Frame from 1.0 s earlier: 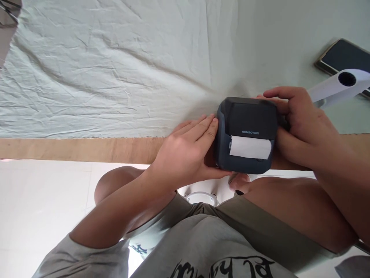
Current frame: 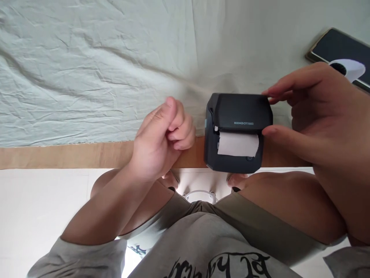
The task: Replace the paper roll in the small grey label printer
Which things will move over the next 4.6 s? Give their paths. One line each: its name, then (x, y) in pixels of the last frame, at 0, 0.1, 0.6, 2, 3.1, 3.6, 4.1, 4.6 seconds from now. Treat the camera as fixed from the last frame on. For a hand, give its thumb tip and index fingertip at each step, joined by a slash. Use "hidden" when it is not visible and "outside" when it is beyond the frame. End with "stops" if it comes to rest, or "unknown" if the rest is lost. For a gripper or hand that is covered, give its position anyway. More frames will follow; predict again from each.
small grey label printer: (236, 132) (236, 131) (234, 129) (237, 131) (237, 131) (237, 132) (237, 132) (238, 142)
white paper roll with narrow core: (238, 144) (238, 144) (238, 144) (345, 60) (276, 87) stops
white paper roll with wide black core: (346, 69) (346, 69) (346, 69) (346, 69) (346, 69) (356, 76) hidden (246, 123)
left hand: (201, 83)/(164, 133) (209, 88)/(170, 127) (207, 111)/(195, 133) (219, 126)/(221, 104) (221, 131)/(221, 103) (221, 130)/(214, 102) (221, 132)/(216, 102) (222, 144)/(237, 108)

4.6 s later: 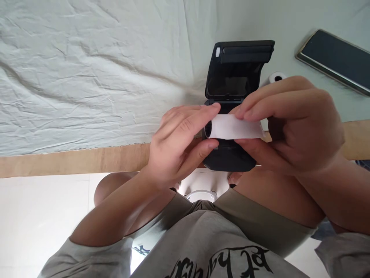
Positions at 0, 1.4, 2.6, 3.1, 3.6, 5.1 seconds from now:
small grey label printer: (231, 143) (231, 135) (232, 132) stops
white paper roll with wide black core: (234, 127) (233, 111) (233, 138) (235, 147) stops
left hand: (216, 145)/(228, 111) (216, 133)/(208, 106) (221, 153)/(211, 108) (219, 124)/(213, 108) (215, 127)/(210, 109) (220, 130)/(211, 107)
right hand: (234, 132)/(236, 135) (229, 111)/(240, 118) unknown

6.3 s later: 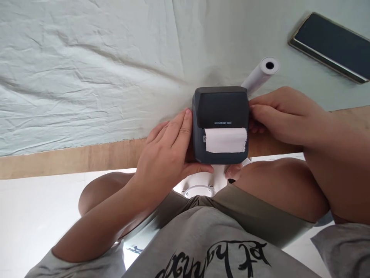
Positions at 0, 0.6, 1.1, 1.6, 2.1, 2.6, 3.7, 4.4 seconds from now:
white paper roll with wide black core: (225, 140) (225, 140) (225, 140) (225, 140) (220, 117) outside (311, 69) (311, 69)
left hand: (217, 163)/(200, 111) (213, 164)/(200, 112) (194, 136)/(190, 106) (208, 130)/(200, 94) (201, 125)/(198, 94) (194, 120)/(204, 93) (202, 128)/(200, 94) (211, 171)/(208, 100)
right hand: (242, 114)/(252, 130) (243, 113)/(249, 130) (237, 127)/(264, 112) (255, 95)/(267, 78) (221, 113)/(222, 111) (369, 24)/(306, 39) (276, 84)/(284, 42) (257, 90)/(257, 71)

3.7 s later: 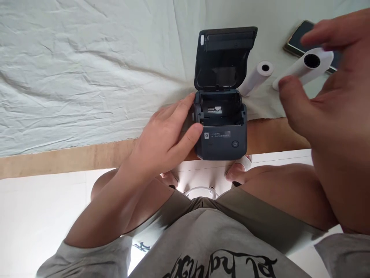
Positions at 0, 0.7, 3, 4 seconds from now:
white paper roll with narrow core: (256, 78) (256, 78) (280, 87) (264, 99)
left hand: (203, 125)/(201, 94) (212, 168)/(209, 99) (218, 152)/(207, 97) (202, 136)/(205, 99)
right hand: (271, 83)/(277, 46) (254, 90)/(254, 73) (280, 83)/(266, 66) (257, 107)/(257, 93)

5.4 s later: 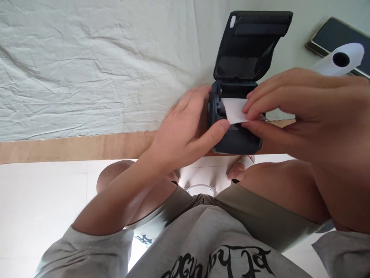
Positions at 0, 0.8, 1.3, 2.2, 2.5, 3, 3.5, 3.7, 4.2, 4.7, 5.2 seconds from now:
white paper roll with narrow core: (236, 110) (237, 116) (239, 129) (243, 128) stops
left hand: (229, 122)/(221, 94) (223, 130)/(223, 80) (230, 126)/(222, 80) (228, 99)/(231, 95) (232, 99)/(230, 93) (230, 106)/(231, 97) (223, 159)/(216, 99) (229, 158)/(219, 99) (239, 155)/(215, 102) (224, 151)/(218, 104) (225, 152)/(212, 102)

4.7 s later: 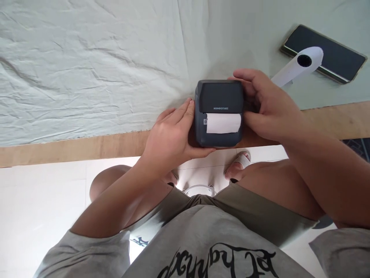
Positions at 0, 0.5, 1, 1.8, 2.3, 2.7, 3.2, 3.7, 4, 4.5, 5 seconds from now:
white paper roll with narrow core: (223, 124) (223, 124) (223, 124) (223, 124) (223, 124) (221, 111) (221, 107) (250, 88) (276, 71) (252, 76) (255, 79)
left hand: (212, 147)/(204, 104) (213, 148)/(199, 103) (203, 127)/(198, 100) (208, 130)/(195, 97) (205, 131)/(197, 98) stops
right hand: (237, 115)/(226, 76) (241, 111)/(228, 78) (240, 105)/(235, 77) (277, 48)/(281, 49) (245, 69)/(252, 82) (223, 93)/(222, 92) (217, 107)/(216, 93) unknown

